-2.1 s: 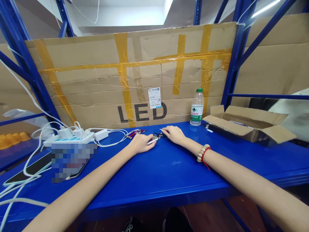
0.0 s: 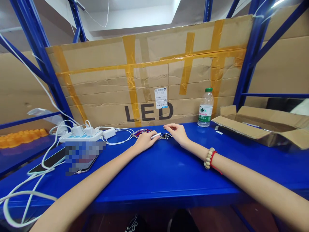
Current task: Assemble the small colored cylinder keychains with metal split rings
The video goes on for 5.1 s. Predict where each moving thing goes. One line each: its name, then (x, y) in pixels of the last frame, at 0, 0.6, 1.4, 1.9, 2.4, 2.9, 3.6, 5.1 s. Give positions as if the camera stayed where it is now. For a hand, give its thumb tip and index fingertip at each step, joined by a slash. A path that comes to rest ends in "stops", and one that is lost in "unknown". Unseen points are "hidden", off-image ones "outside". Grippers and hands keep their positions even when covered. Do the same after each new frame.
red cylinder keychain: hidden hidden hidden hidden hidden hidden (147, 132) (151, 127)
left hand: (160, 136)/(158, 137) (159, 135)/(158, 136) (158, 134)/(159, 133) (160, 137)/(162, 135) (161, 140)/(161, 136) (153, 135)/(154, 132) (146, 134)/(146, 134) (151, 129)/(151, 129)
right hand: (165, 126)/(164, 127) (166, 134)/(165, 135) (166, 134)/(165, 134) (166, 134)/(165, 130) (167, 134)/(164, 130) (167, 135)/(165, 132) (167, 134)/(164, 133) (163, 133)/(163, 131)

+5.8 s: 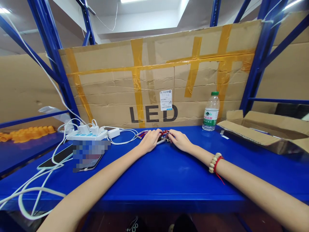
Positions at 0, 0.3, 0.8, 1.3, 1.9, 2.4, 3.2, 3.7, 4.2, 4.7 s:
left hand: (161, 134)/(163, 134) (161, 134)/(162, 134) (157, 131)/(159, 132) (162, 135)/(163, 131) (159, 134)/(163, 127) (160, 134)/(159, 137) (161, 135)/(160, 140) (163, 135)/(162, 136) stops
right hand: (168, 134)/(167, 138) (168, 133)/(163, 128) (168, 131)/(163, 125) (167, 132)/(161, 127) (166, 134)/(163, 131) (164, 137)/(162, 136) (164, 138)/(164, 141) (168, 131)/(164, 131) stops

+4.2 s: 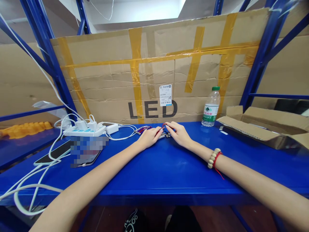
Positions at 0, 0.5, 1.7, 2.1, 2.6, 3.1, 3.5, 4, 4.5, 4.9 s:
red cylinder keychain: (162, 128) (162, 128) (160, 132) (161, 131) (162, 131) (161, 129) (161, 132) (163, 134) (163, 139) (160, 139)
left hand: (162, 131)/(162, 132) (162, 132)/(162, 131) (163, 134)/(160, 130) (163, 132)/(160, 130) (163, 133)/(160, 132) (161, 130)/(159, 130) (164, 135)/(163, 129) (163, 136)/(162, 135) (167, 140)/(162, 139) (163, 138)/(159, 139)
right hand: (167, 127)/(162, 125) (167, 127)/(163, 126) (171, 125)/(169, 128) (164, 127)/(163, 127) (164, 127)/(164, 132) (163, 128)/(164, 131) (168, 124)/(168, 127) (168, 131)/(167, 133) (166, 133)/(167, 134) (163, 134)/(169, 146)

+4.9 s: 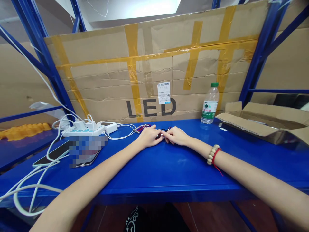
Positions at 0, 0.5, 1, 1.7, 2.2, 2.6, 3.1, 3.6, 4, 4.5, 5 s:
purple cylinder keychain: hidden hidden (147, 127) (149, 128) (156, 123) (164, 125) (161, 126) (156, 125) (158, 127) (163, 127) (163, 125)
left hand: (161, 136)/(158, 137) (146, 125)/(146, 124) (147, 129)/(146, 128) (148, 129)/(147, 130) (156, 124)/(156, 122) (161, 130)/(162, 125) (158, 127)/(160, 123) (156, 126)/(157, 123) (158, 128)/(160, 126) (160, 129)/(162, 127) (158, 131)/(163, 126)
right hand: (161, 132)/(168, 143) (162, 130)/(165, 139) (162, 131)/(165, 138) (163, 133)/(165, 139) (163, 128)/(164, 133) (165, 129)/(163, 120) (163, 129)/(160, 128) (161, 135)/(163, 137) (161, 136)/(162, 135) (163, 128)/(161, 130) (166, 125)/(161, 123)

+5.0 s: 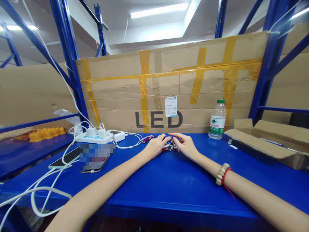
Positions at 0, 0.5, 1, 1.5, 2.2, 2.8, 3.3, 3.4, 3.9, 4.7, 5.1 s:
left hand: (165, 143)/(170, 139) (169, 144)/(167, 143) (167, 140)/(165, 139) (165, 138)/(163, 142) (165, 139)/(164, 143) (166, 141)/(165, 144) (166, 141)/(165, 143) (166, 141)/(165, 143) (167, 141)/(167, 139) (169, 143)/(167, 140) (168, 143)/(165, 141)
right hand: (174, 138)/(169, 136) (170, 138)/(170, 141) (169, 140)/(167, 140) (169, 140)/(167, 140) (168, 144)/(165, 141) (169, 145)/(169, 147) (169, 143)/(166, 143) (169, 142)/(166, 142) (171, 138)/(168, 137) (176, 135)/(172, 134) (174, 142)/(170, 139)

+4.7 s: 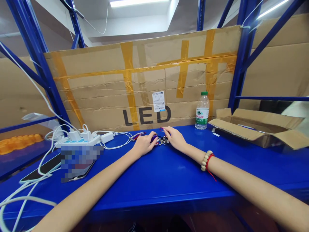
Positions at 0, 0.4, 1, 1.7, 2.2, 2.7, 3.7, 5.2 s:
purple cylinder keychain: (155, 136) (155, 137) (155, 137) (156, 137) (157, 138) (158, 138) (156, 144) (153, 147)
left hand: (157, 138)/(156, 136) (156, 138)/(154, 137) (157, 139)/(153, 139) (157, 139)/(155, 140) (158, 141)/(156, 138) (157, 139)/(158, 137) (160, 145)/(159, 141) (142, 139)/(142, 137)
right hand: (164, 130)/(160, 129) (163, 136)/(159, 134) (160, 132)/(158, 135) (158, 136)/(156, 137) (162, 133)/(160, 133) (162, 135)/(160, 136) (162, 141)/(162, 142) (158, 141)/(160, 147)

